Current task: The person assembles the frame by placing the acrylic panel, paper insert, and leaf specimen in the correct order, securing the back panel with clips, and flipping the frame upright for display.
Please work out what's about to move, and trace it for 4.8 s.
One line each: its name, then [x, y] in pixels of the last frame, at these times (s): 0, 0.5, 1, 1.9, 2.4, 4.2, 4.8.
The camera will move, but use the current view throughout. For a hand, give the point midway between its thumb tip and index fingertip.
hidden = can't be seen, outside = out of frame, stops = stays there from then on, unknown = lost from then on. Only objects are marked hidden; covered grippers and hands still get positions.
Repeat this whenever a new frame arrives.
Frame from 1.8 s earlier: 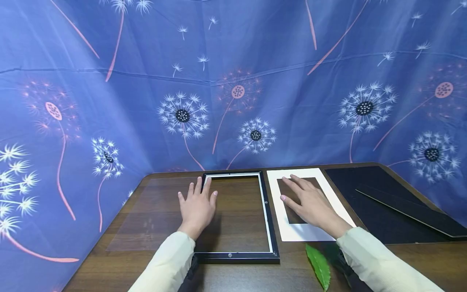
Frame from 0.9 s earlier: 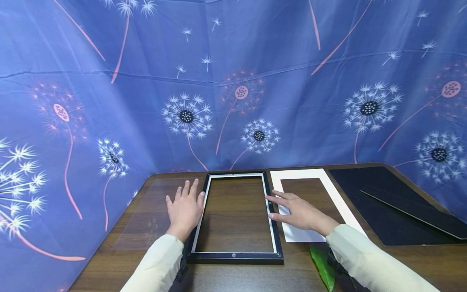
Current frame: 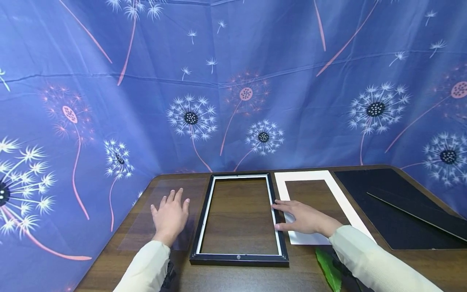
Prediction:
clear acrylic panel: [165, 213] [165, 213] [165, 213] [165, 213] [167, 212] hidden [192, 189]
left hand: [187, 196] [172, 202] [157, 209] [146, 229] [146, 229] unknown

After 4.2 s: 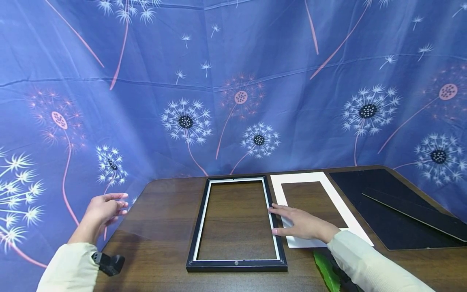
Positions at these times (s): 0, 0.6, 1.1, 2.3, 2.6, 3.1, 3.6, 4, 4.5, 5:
clear acrylic panel: hidden [188, 194] [210, 200] [233, 217] stops

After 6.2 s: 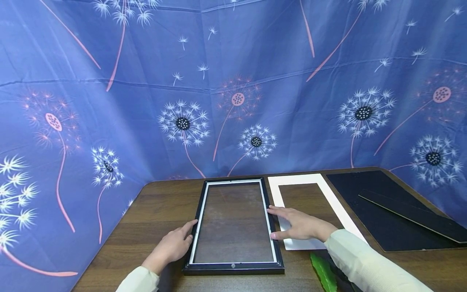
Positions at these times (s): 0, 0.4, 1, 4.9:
black picture frame: [233, 222] [233, 222] [233, 222] [242, 221]

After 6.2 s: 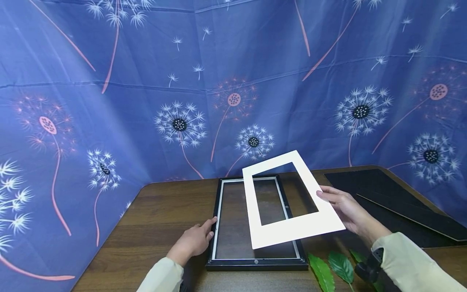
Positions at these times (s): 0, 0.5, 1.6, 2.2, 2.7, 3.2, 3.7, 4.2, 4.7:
white paper mat: [286, 196] [273, 205] [255, 209] [252, 211] [252, 213] stops
right hand: [320, 191] [308, 199] [288, 206] [286, 208] [286, 212] [286, 216] [287, 213] [288, 213] [295, 209]

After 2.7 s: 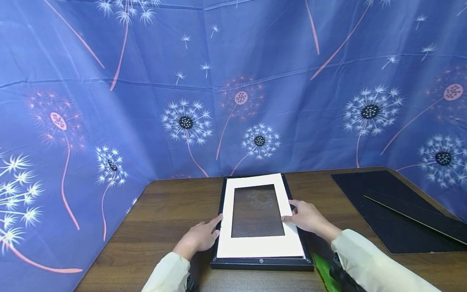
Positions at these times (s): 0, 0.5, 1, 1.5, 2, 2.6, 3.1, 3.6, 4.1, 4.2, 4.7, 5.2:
right hand: [292, 212] [291, 216] [293, 213] [294, 213] [301, 209] [317, 214] [329, 232] [334, 251] [332, 272] [332, 275] [336, 282] [335, 278]

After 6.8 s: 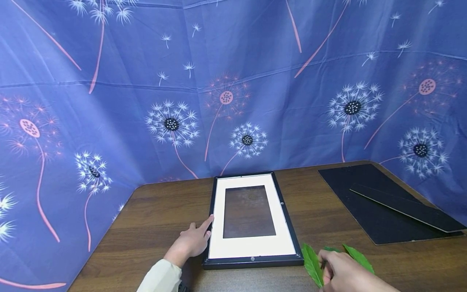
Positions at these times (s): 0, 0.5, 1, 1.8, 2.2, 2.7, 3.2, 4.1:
light green leaf: hidden [314, 253] [305, 226] [290, 205] [274, 199] [261, 200] [245, 200] [234, 203]

